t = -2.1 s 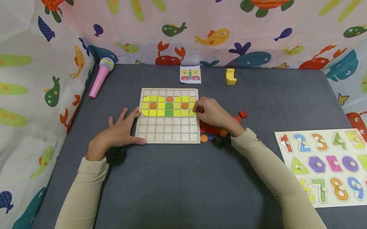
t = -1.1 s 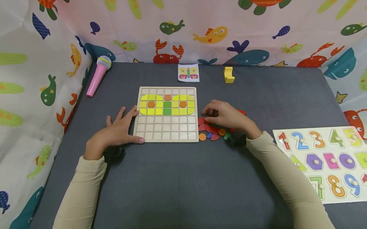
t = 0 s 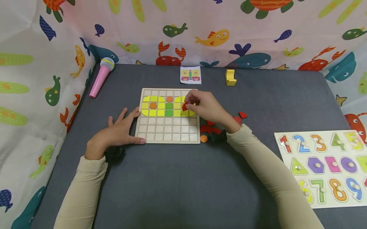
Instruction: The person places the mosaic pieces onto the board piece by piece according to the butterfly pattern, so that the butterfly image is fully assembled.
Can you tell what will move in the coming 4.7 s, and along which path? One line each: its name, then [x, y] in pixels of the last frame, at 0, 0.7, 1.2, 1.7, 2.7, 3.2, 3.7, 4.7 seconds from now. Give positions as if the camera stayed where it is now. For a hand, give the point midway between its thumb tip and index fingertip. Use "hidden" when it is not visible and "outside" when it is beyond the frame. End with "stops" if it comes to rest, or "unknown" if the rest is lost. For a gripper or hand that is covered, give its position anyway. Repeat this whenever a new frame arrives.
red quarter-circle tile: [185, 106] [146, 117] [143, 121] stops
red square tile: hidden [211, 122] [211, 122] [211, 122] [211, 122] [210, 119] [181, 112] [151, 120]
right hand: [187, 105] [149, 114] [146, 119] [148, 120] [210, 115] [211, 120] [183, 112] [154, 118]

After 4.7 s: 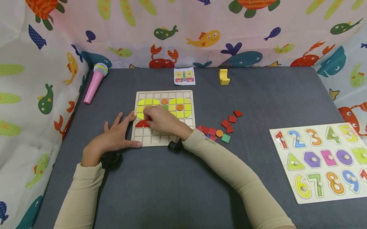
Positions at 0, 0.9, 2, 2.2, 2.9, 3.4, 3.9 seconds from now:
red square tile: [212, 132] hidden [209, 125] [200, 120] [158, 120] [155, 124] [155, 124]
right hand: [150, 121] [164, 122] [210, 125] [202, 120] [161, 118] [157, 121] [156, 128]

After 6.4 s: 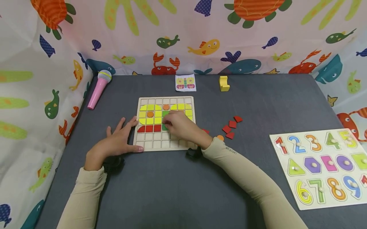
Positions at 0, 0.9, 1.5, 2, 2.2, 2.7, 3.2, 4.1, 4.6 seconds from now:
red square tile: [233, 124] [233, 124] [233, 124] [233, 124] [232, 123] [226, 120] [190, 120] [173, 128] [174, 128]
right hand: [166, 125] [168, 130] [210, 118] [232, 122] [232, 125] [226, 119] [191, 119] [175, 127] [185, 124]

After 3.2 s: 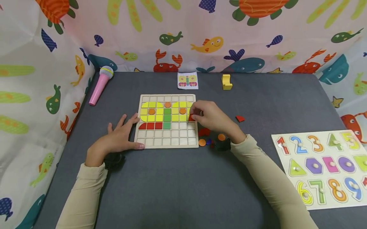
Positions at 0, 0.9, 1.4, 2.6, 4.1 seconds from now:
red square tile: [192, 118] [174, 126] stops
red square tile: [228, 128] [228, 128] [228, 128] [224, 126] [182, 126]
right hand: [193, 117] [176, 124] [187, 123] [224, 126] [183, 125]

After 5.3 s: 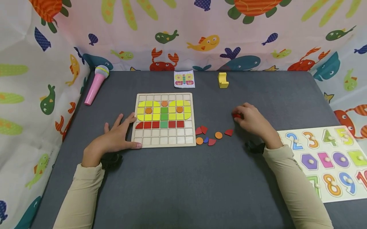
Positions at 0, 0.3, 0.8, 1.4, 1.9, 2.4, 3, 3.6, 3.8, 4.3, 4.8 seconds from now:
red quarter-circle tile: [237, 115] [237, 115] [216, 117] [189, 119] [187, 124] stops
red quarter-circle tile: [198, 131] [198, 131] [198, 131] [198, 131] [198, 131] [198, 131] [198, 131] [199, 130] [198, 124] [175, 119] [145, 129]
right hand: [234, 116] [235, 116] [220, 116] [192, 118] [188, 124] [189, 124] [193, 124] [201, 130] [200, 125] [176, 118] [146, 127]

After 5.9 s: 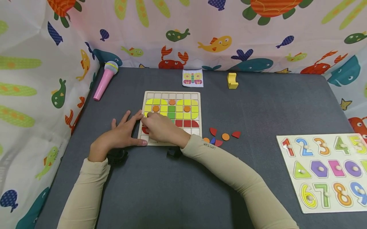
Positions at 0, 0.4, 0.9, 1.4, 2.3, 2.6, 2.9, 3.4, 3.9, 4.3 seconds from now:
orange round tile: [225, 137] [225, 137] hidden hidden [225, 136] [212, 132] [189, 128] [157, 128] [152, 130] [153, 131]
right hand: [148, 128] [158, 126] [194, 124] [216, 132] [224, 137] [212, 131] [190, 128] [160, 128] [155, 128] [155, 129]

